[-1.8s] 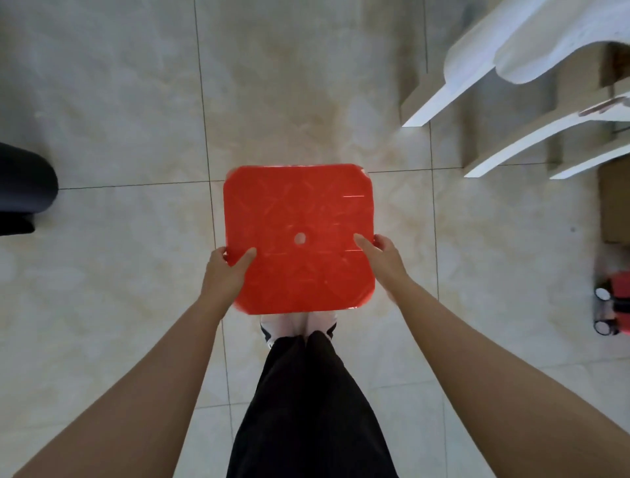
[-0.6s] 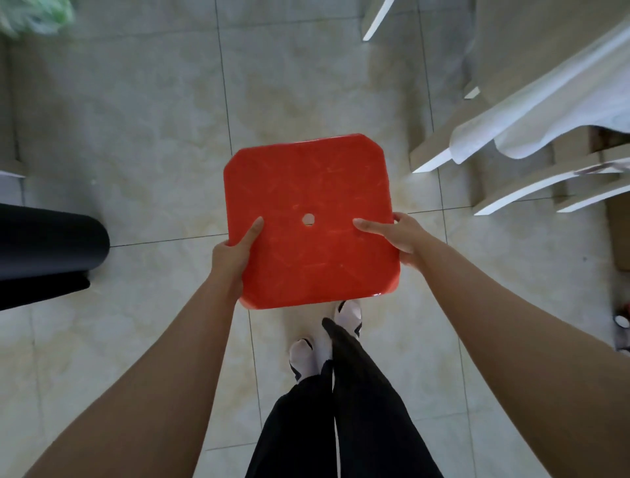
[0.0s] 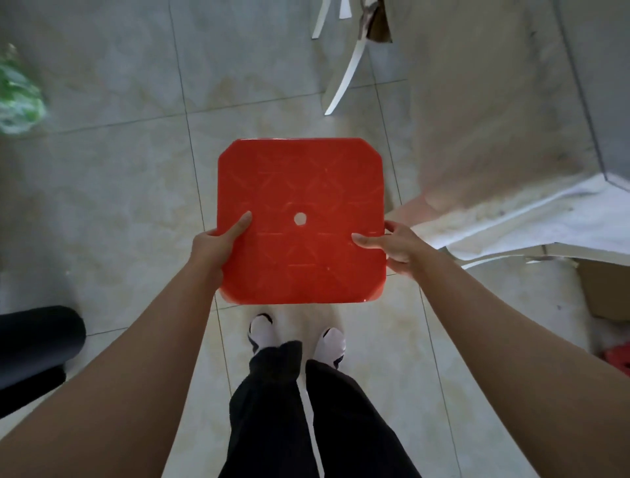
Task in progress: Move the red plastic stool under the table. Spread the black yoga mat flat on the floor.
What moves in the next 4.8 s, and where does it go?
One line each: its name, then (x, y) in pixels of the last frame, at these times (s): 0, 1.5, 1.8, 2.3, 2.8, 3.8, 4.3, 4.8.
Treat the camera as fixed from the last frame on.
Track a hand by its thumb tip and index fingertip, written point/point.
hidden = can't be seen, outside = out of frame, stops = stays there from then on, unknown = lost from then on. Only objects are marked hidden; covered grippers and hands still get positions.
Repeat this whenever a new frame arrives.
red plastic stool: (300, 220) (376, 159) (371, 171) (364, 178) (373, 175) (391, 156) stops
left hand: (252, 211)/(241, 229) (379, 68)/(370, 64) (381, 75)/(373, 72) (389, 72)/(350, 97) (392, 73)/(382, 70) (307, 108)/(311, 116) (135, 185)/(145, 189) outside
right hand: (348, 236)/(362, 223) (399, 148)/(420, 156) (397, 147)/(414, 164) (399, 142)/(378, 168) (415, 146)/(409, 159) (359, 147)/(355, 147) (223, 202)/(218, 202) outside

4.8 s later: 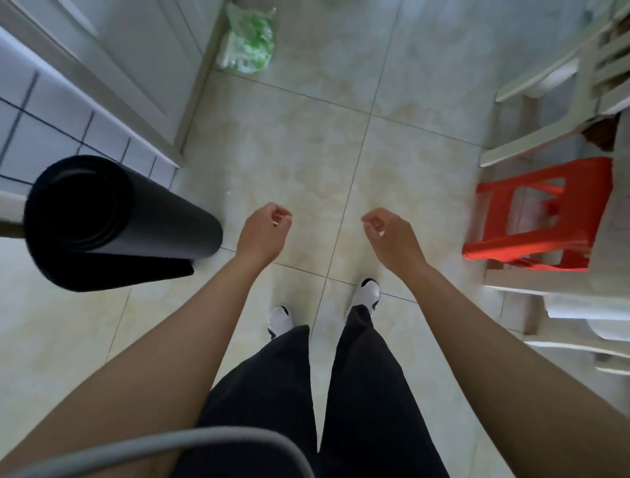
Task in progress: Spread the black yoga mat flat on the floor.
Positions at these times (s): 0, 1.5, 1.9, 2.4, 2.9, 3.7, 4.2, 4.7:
black yoga mat: (118, 225) (177, 191) (187, 191) (213, 236) (267, 287) (281, 411) (281, 394) (282, 389)
left hand: (287, 215)/(289, 215) (66, 275)/(60, 265) (68, 288)/(74, 284) (62, 301)/(72, 304) (139, 410)/(145, 403) outside outside (226, 430)/(225, 410)
right hand: (369, 223)/(362, 222) (78, 266)/(73, 232) (96, 255)/(99, 242) (141, 286)/(139, 274) (219, 412)/(225, 390) outside outside (254, 444)/(275, 423)

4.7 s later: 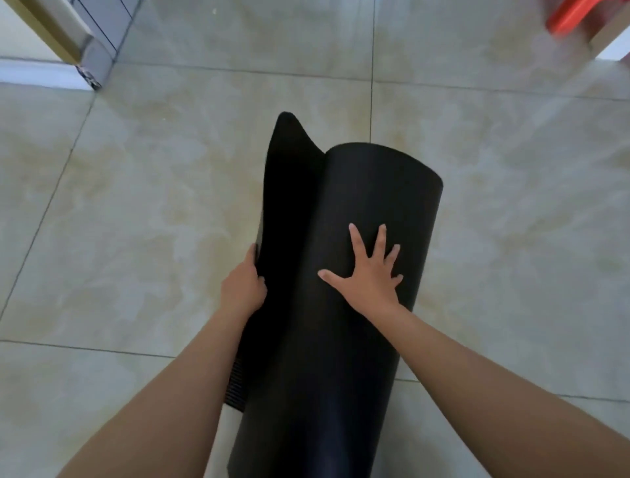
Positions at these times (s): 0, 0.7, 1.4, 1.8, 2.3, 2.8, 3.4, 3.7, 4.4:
black yoga mat: (335, 306) (321, 302) (335, 308) (321, 302) (342, 294) (391, 296) (406, 296) (399, 296) (351, 300)
left hand: (258, 274)/(251, 239) (222, 257)/(220, 240) (174, 288)/(171, 274) (307, 315)/(301, 273) (338, 370)/(357, 324) (342, 368)/(361, 324) (352, 398)/(371, 357) (336, 364)/(341, 322) (231, 314)/(222, 294)
right hand: (321, 272)/(354, 222) (260, 342)/(264, 333) (354, 329)/(356, 308) (365, 324)/(357, 294) (432, 316)/(425, 285) (503, 322)/(512, 297) (414, 355)/(412, 313) (422, 357)/(463, 312) (324, 323)/(317, 300)

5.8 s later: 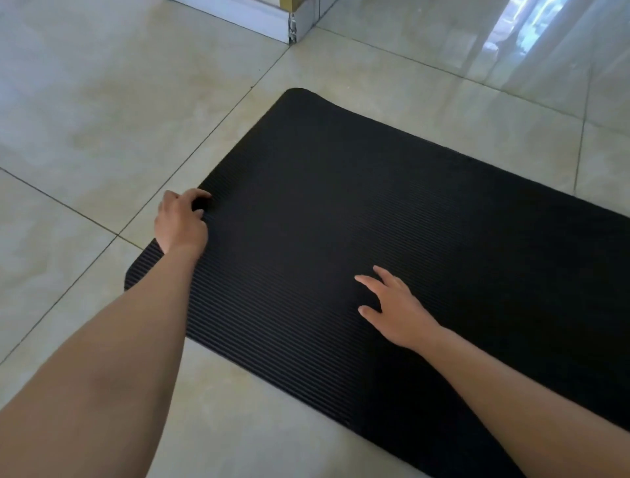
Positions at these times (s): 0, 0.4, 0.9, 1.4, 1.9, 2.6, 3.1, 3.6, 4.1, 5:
black yoga mat: (433, 286) (432, 291) (522, 343) outside outside outside outside outside outside outside
left hand: (195, 209)/(203, 194) (217, 231)/(203, 200) (451, 337)/(454, 317) outside outside outside outside outside outside outside
right hand: (359, 307)/(356, 271) (356, 305)/(354, 273) (545, 386)/(517, 363) outside outside outside outside outside outside outside

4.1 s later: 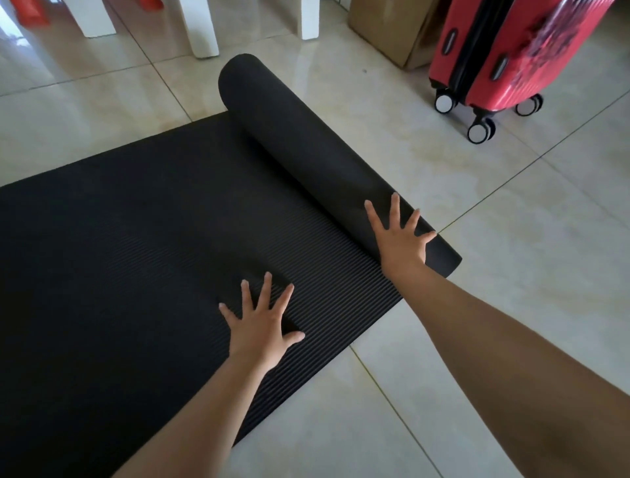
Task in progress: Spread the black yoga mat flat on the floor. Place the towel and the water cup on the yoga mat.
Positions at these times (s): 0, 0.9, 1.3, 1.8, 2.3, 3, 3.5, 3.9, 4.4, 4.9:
black yoga mat: (172, 271) (235, 235) (274, 208) (266, 200) (261, 212) (114, 312) stops
left hand: (305, 330)/(290, 279) (316, 272)/(306, 270) (327, 245)/(321, 230) (326, 245)/(320, 231) (325, 241)/(321, 227) (100, 348)/(96, 354) unknown
right hand: (394, 265)/(372, 200) (419, 204)/(414, 154) (423, 180)/(415, 146) (387, 174)/(404, 165) (383, 202)/(392, 185) (158, 309)/(168, 314) outside unknown

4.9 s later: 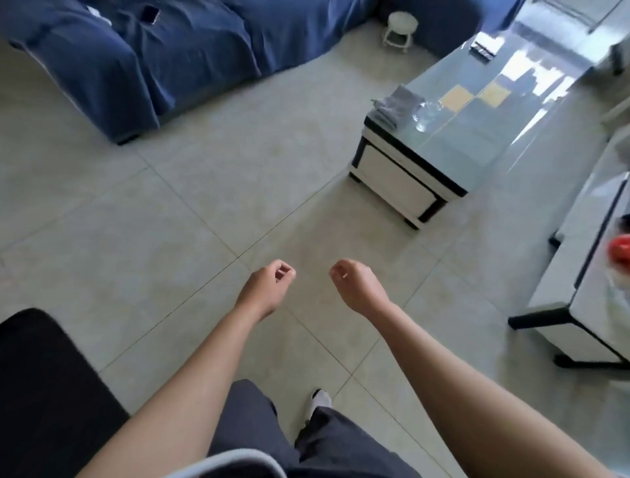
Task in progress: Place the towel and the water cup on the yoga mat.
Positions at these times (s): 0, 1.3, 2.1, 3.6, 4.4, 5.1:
folded gray towel: (397, 106) (397, 106) (397, 106) (398, 101) (395, 111) (344, 175)
clear water cup with handle: (426, 116) (426, 116) (426, 116) (438, 117) (406, 142) (304, 195)
left hand: (293, 273)/(292, 279) (395, 47)/(394, 50) (416, 76)/(419, 74) (402, 91)/(402, 99) (401, 102)/(402, 108) (351, 164)/(350, 175)
right hand: (334, 271)/(334, 278) (429, 61)/(424, 65) (420, 92)/(424, 102) (427, 112)/(425, 109) (395, 128)/(394, 125) (302, 177)/(303, 170)

